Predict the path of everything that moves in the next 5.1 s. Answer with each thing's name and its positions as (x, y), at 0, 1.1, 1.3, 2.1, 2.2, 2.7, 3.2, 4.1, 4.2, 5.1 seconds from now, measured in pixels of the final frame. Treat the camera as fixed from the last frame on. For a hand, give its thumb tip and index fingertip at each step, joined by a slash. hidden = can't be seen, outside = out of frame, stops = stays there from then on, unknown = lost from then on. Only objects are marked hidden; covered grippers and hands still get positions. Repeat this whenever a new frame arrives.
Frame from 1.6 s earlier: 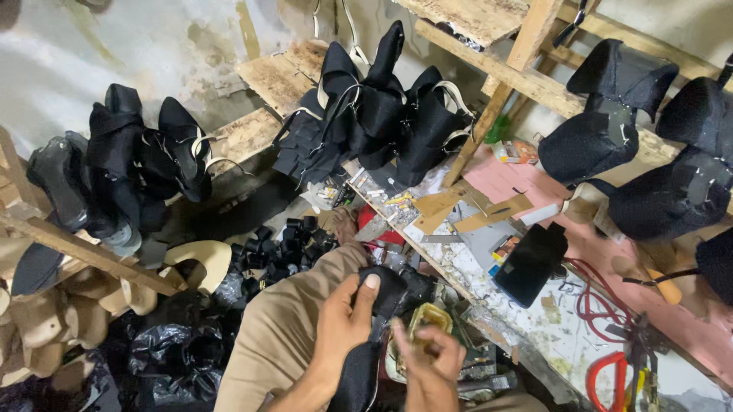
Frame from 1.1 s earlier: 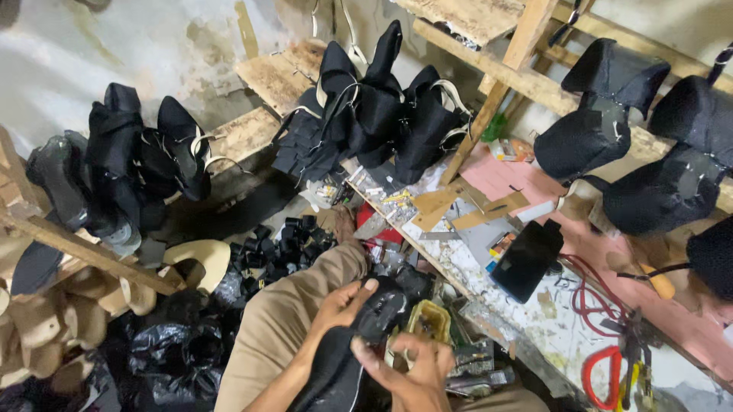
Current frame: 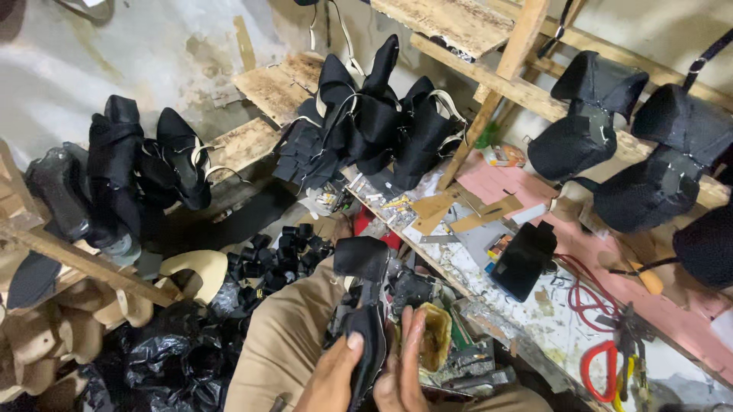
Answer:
black pointed-toe shoe with ankle strap: (364, 315) (341, 332) (350, 323) (367, 336) (368, 337) (374, 335) (373, 339) (374, 346) (373, 342) (345, 333)
left hand: (355, 338)/(366, 323) (314, 313)/(355, 324) (329, 318)/(354, 327) (345, 340)/(362, 327) (343, 337)/(359, 330) (366, 318)/(378, 320) (366, 309)/(381, 311) (370, 308)/(389, 321) (368, 307)/(385, 317) (341, 298)/(361, 310)
right hand: (382, 365)/(423, 312) (409, 356)/(425, 343) (415, 352)/(432, 351) (406, 355)/(385, 328) (402, 360)/(378, 342) (399, 357)/(395, 329) (399, 372)/(381, 354) (393, 379)/(375, 361) (386, 379)/(371, 364) (419, 346)/(422, 360)

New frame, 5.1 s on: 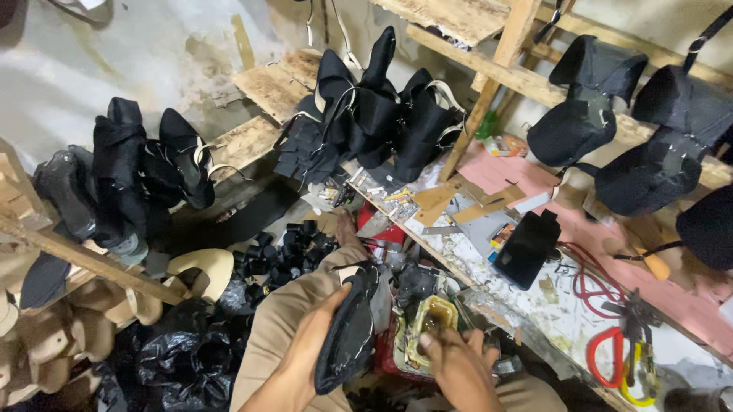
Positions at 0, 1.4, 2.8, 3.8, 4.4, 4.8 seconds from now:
black pointed-toe shoe with ankle strap: (350, 326) (373, 323) (386, 289) (372, 319) (383, 340) (369, 350)
left hand: (346, 292)/(366, 303) (370, 284)/(392, 296) (386, 316)/(372, 267) (368, 325)/(365, 280) (386, 379)/(381, 309) (378, 365)/(382, 296)
right hand: (425, 339)/(428, 352) (409, 359)/(370, 358) (389, 303)/(442, 245) (409, 353)/(433, 352) (414, 375)/(403, 324) (434, 349)/(406, 321)

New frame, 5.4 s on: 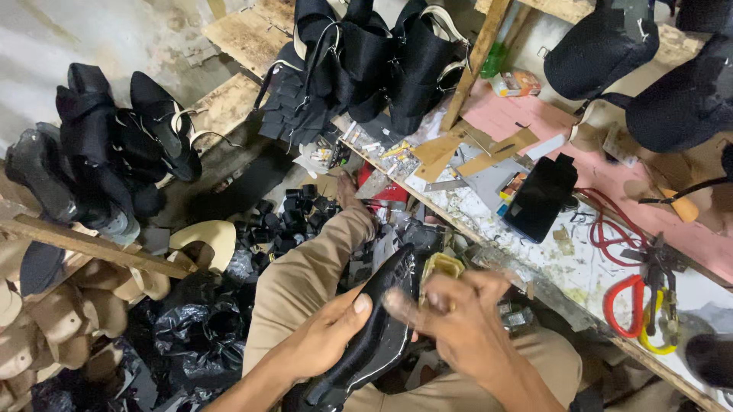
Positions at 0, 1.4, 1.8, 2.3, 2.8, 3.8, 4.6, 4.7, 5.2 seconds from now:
black pointed-toe shoe with ankle strap: (369, 332) (379, 276) (384, 274) (387, 274) (377, 262) (370, 274) (340, 229) (338, 221) (348, 106)
left hand: (366, 297)/(394, 286) (368, 233)/(381, 216) (385, 232)/(400, 217) (386, 222)/(399, 202) (369, 201)/(354, 164) (356, 230)/(371, 229) (287, 183)/(278, 161) (289, 166)/(287, 141) (279, 191)/(329, 143)
right hand: (441, 308)/(395, 298) (452, 285)/(432, 269) (447, 260)/(421, 237) (445, 259)/(406, 249) (412, 302)/(387, 291) (429, 272)/(394, 254) (390, 241)/(415, 201) (384, 229)/(404, 186) (364, 140)/(478, 72)

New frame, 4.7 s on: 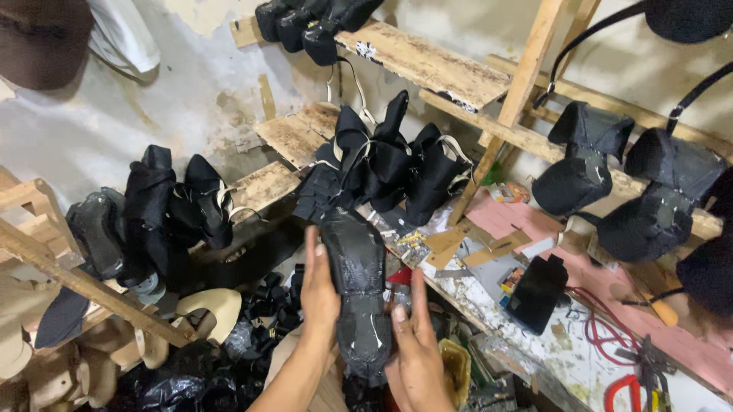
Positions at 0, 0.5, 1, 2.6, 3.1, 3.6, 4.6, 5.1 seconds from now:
black pointed-toe shoe with ankle strap: (359, 295) (376, 200) (353, 177) (369, 42) stops
black pointed-toe shoe with ankle strap: (207, 197) (207, 197) (207, 197) (207, 197) (207, 197) (210, 193) (376, 285) (361, 312)
left hand: (319, 243)/(317, 221) (316, 264)/(356, 227) (314, 228)/(343, 218) (362, 77)/(313, 47) (246, 191)/(240, 184) (232, 213)/(224, 217) (366, 326)/(364, 299) (330, 332)/(354, 318)
right hand: (398, 306)/(415, 269) (389, 228)/(482, 187) (365, 248)/(388, 204) unknown

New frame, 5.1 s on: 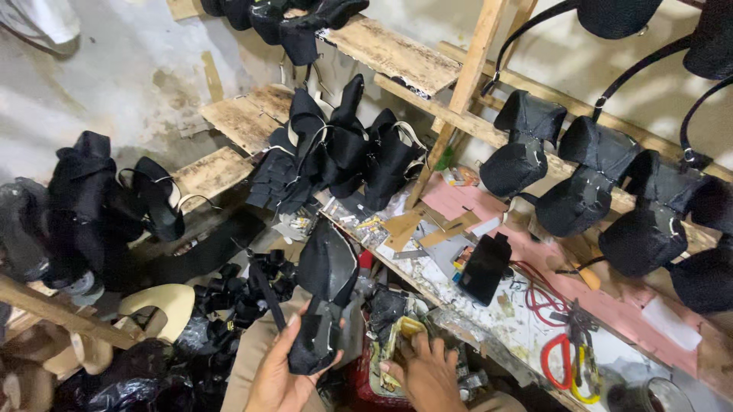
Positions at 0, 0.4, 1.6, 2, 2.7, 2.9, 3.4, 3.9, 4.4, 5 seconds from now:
black pointed-toe shoe with ankle strap: (323, 298) (336, 296) (368, 281) (375, 293) (334, 308) (327, 317) (330, 323) (324, 327) (314, 337) (310, 346)
left hand: (293, 319)/(317, 304) (302, 311)/(324, 304) (346, 307)/(359, 303) (344, 296)/(361, 302) (297, 287)/(316, 276) (288, 287)/(309, 285) (306, 292)/(324, 294) (318, 286)/(332, 289) (321, 286)/(333, 298) (303, 292)/(315, 300)
right hand: (384, 369)/(403, 346) (381, 367)/(398, 350) (389, 341)/(370, 319) (377, 364)/(363, 347) (352, 351)/(349, 320) (355, 340)/(366, 325) (366, 344)/(347, 300) (374, 328)/(350, 309) (350, 338)/(339, 314) (370, 346)/(354, 311)

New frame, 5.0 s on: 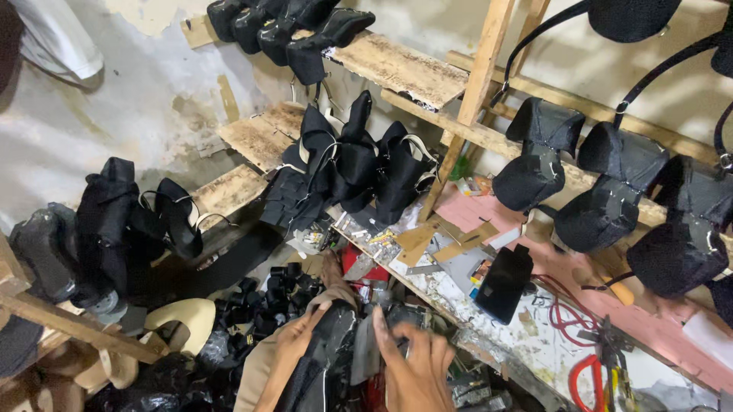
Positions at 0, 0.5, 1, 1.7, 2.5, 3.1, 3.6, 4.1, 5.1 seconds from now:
black pointed-toe shoe with ankle strap: (323, 366) (322, 365) (332, 365) (349, 362) (347, 371) (340, 377) (359, 338) (311, 355) (349, 351)
left hand: (318, 308)/(329, 315) (322, 319)/(339, 320) (333, 309)/(339, 323) (356, 300)/(368, 317) (351, 296)/(357, 303) (361, 307)/(373, 327) (329, 294)/(319, 287) (288, 328)/(311, 327) (330, 347)/(345, 339)
right hand: (384, 366)/(367, 329) (371, 372)/(360, 347) (400, 388)/(423, 380) (409, 362)/(379, 325) (401, 377)/(367, 355) (402, 371)/(369, 352) (360, 380)/(411, 311) (395, 381)/(417, 358) (403, 362)/(377, 330)

